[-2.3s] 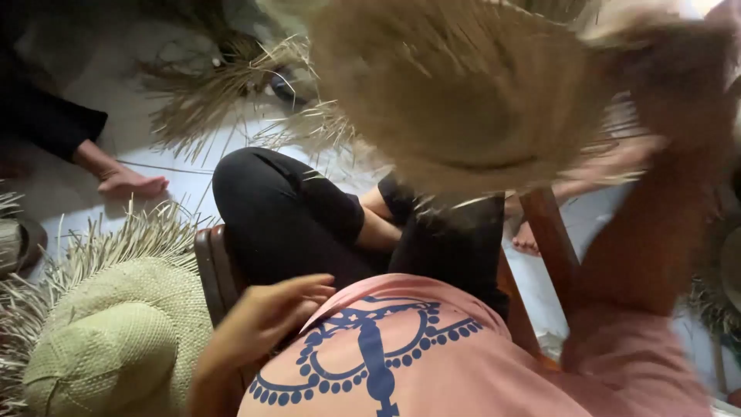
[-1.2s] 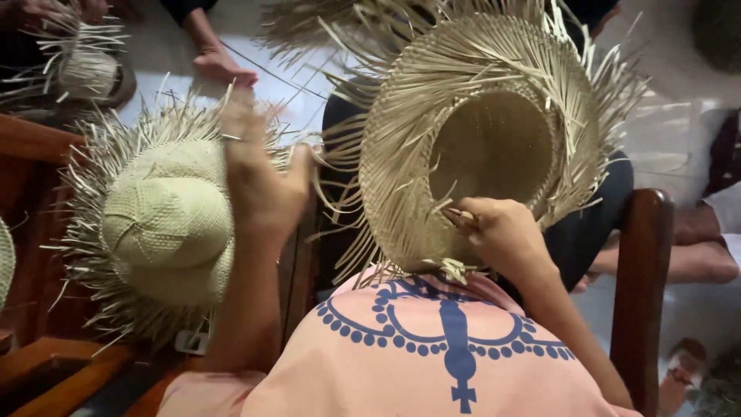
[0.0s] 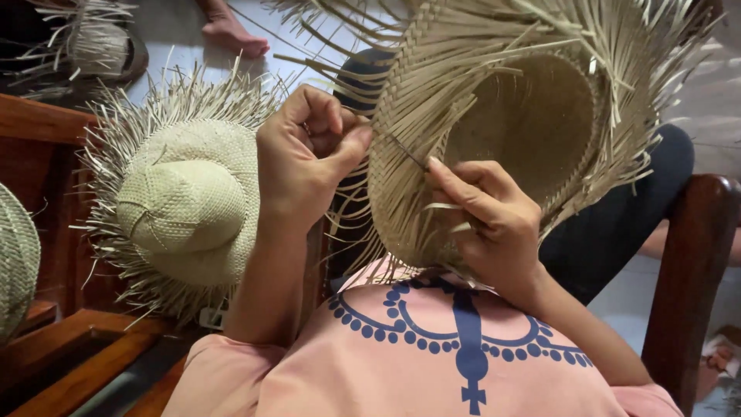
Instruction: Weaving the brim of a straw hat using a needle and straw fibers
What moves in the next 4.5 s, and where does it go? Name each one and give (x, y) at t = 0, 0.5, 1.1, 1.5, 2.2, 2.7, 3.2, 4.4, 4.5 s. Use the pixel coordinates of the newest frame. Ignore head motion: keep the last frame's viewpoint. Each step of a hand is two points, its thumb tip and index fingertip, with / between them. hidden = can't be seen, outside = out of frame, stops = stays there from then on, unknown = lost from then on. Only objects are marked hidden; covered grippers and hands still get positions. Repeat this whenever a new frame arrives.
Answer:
tan straw hat with unfinished brim: (509, 125) (508, 122) (498, 117) (495, 116) (501, 115) (507, 117) (506, 115) stops
wooden-handled weaving needle: (431, 174) (423, 180) (429, 185) (426, 187) (429, 189) (428, 187) (431, 186) (425, 181) (425, 180)
left hand: (369, 131)/(341, 131) (370, 142)/(345, 120) (371, 139)/(340, 121) (375, 145)/(345, 119) (379, 147)/(346, 125) (381, 141)/(339, 117) stops
right hand: (438, 194)/(429, 167) (438, 201)/(421, 177) (444, 212)/(426, 184) (436, 211)/(422, 185) (436, 213)/(426, 186) (433, 206)/(427, 182) (440, 206)/(429, 183) (429, 201)/(429, 181) (429, 198)/(430, 181)

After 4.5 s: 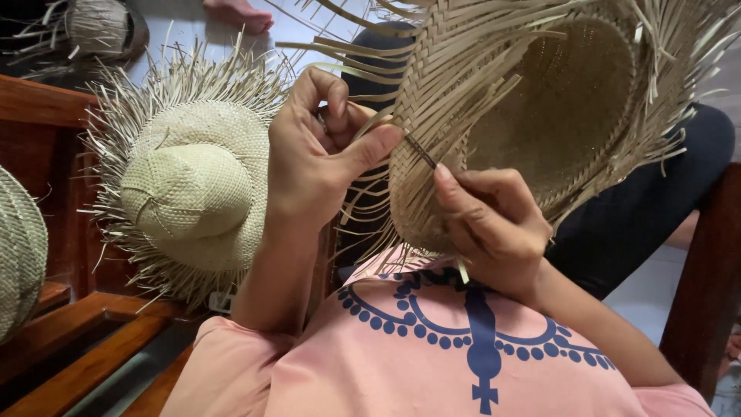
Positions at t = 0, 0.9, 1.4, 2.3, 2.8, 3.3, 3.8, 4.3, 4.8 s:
tan straw hat with unfinished brim: (538, 96) (539, 95) (546, 99) (555, 108) (554, 109) (561, 113) (550, 112) stops
left hand: (397, 131)/(341, 116) (395, 133)/(343, 120) (403, 138)/(353, 121) (388, 105)/(380, 109) (387, 130)/(374, 128) (376, 130)/(399, 148) (383, 159)/(384, 159) (378, 129)/(375, 118) (376, 133)/(374, 123)
right hand: (444, 193)/(446, 175) (438, 185)/(441, 166) (442, 184)/(445, 168) (433, 185)/(438, 161) (424, 183)/(431, 157) (424, 185)/(434, 158) (421, 187)/(427, 162) (421, 190)/(434, 160) (421, 191)/(434, 160)

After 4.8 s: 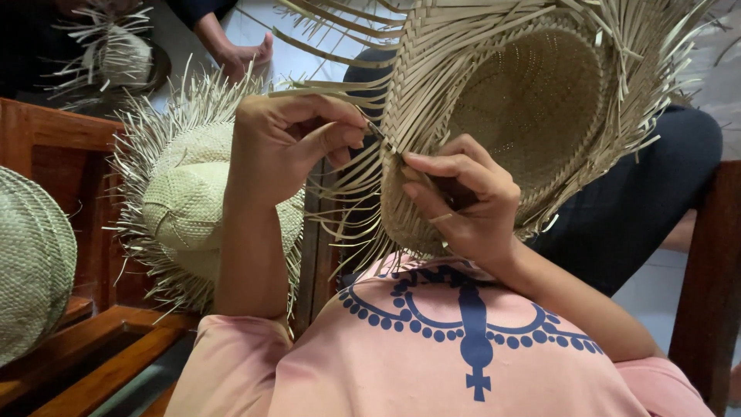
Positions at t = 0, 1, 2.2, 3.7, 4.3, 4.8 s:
tan straw hat with unfinished brim: (515, 110) (509, 114) (500, 112) (505, 110) stops
wooden-handled weaving needle: (417, 170) (407, 176) (406, 182) (435, 223) (437, 207) (438, 201)
left hand: (361, 132)/(359, 124) (363, 133)/(354, 121) (364, 142)/(367, 137) (366, 132)/(368, 125) (373, 135)/(371, 124) (375, 142)/(370, 124)
right hand: (405, 184)/(413, 155) (406, 177)/(400, 166) (422, 193)/(401, 165) (450, 230)/(430, 209) (451, 228)/(436, 196) (444, 195)/(405, 196)

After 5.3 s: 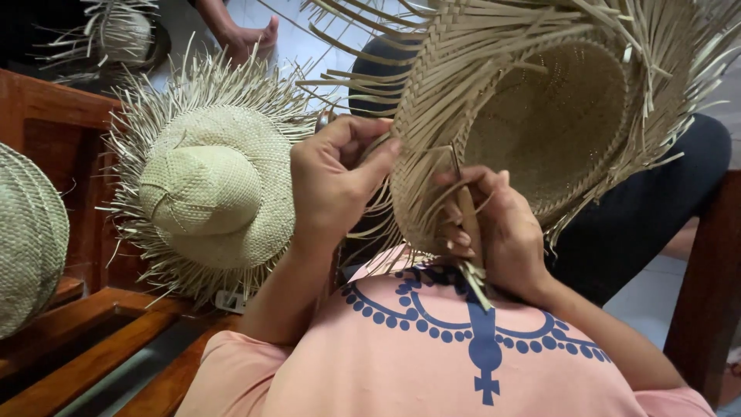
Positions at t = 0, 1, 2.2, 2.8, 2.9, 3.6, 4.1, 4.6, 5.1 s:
wooden-handled weaving needle: (465, 200) (466, 196) (491, 172) (451, 176) (450, 174) (450, 173) (453, 173) (451, 178) (444, 171)
left hand: (398, 144)/(391, 126) (401, 138)/(396, 129) (398, 151)/(400, 146) (405, 156)/(407, 151) (405, 156)/(407, 153) (413, 162)/(416, 150) (407, 156)/(409, 153) (409, 158)/(410, 150) (410, 161)/(412, 158)
right hand: (504, 170)/(441, 175) (468, 188)/(449, 180) (464, 176)/(462, 154) (464, 186)/(440, 165) (469, 187)/(439, 166) (451, 187)/(443, 166) (465, 186)/(447, 167) (447, 194)/(446, 172) (444, 186)/(437, 168)

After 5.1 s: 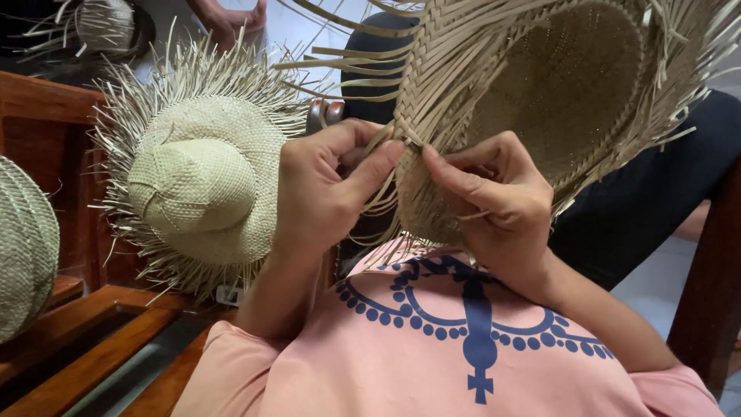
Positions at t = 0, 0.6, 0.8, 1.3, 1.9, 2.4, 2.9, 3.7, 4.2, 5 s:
tan straw hat with unfinished brim: (542, 88) (539, 89) (541, 89) (543, 89) (547, 95) (556, 100) (554, 98) (549, 97) (544, 98) (542, 98)
left hand: (401, 151)/(404, 147) (390, 139)/(397, 150) (390, 137)/(396, 159) (398, 151)/(396, 159) (398, 145)/(392, 161) (379, 111)/(367, 111) (378, 143)/(378, 140) (367, 169)/(387, 177) (375, 140)/(372, 130) (372, 132)/(386, 126)
right hand: (439, 176)/(431, 157) (431, 174)/(428, 152) (435, 176)/(430, 159) (438, 162)/(425, 149) (439, 177)/(437, 148) (447, 168)/(440, 141) (438, 173)/(439, 142) (432, 180)/(433, 156) stops

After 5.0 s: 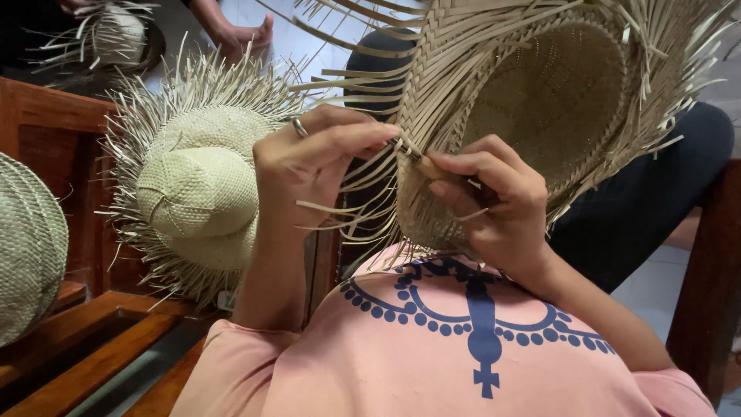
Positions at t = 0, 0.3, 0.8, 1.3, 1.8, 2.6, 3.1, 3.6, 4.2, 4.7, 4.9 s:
tan straw hat with unfinished brim: (533, 104) (533, 106) (533, 105) (534, 107) (502, 138) (504, 118) (504, 116) (501, 118) (498, 124) (507, 123) (507, 123)
wooden-handled weaving needle: (431, 169) (429, 173) (423, 172) (426, 185) (427, 218) (461, 227) (466, 238) (466, 218) (452, 223) stops
left hand: (377, 134)/(390, 129) (373, 122)/(373, 124) (402, 173)/(380, 163) (391, 151)/(395, 154) (395, 165)/(397, 175) (383, 156)/(388, 149) (382, 154)/(387, 145) (381, 155)/(382, 146) (377, 146)/(386, 140) (390, 140)/(396, 136) (387, 131)/(394, 130)
right hand: (433, 184)/(436, 158) (430, 185)/(434, 161) (424, 186)/(430, 166) (447, 215)/(425, 175) (444, 241)/(414, 187) (476, 254)/(457, 222) (481, 258)/(459, 223) (474, 225)/(453, 197) (459, 237)/(440, 211) stops

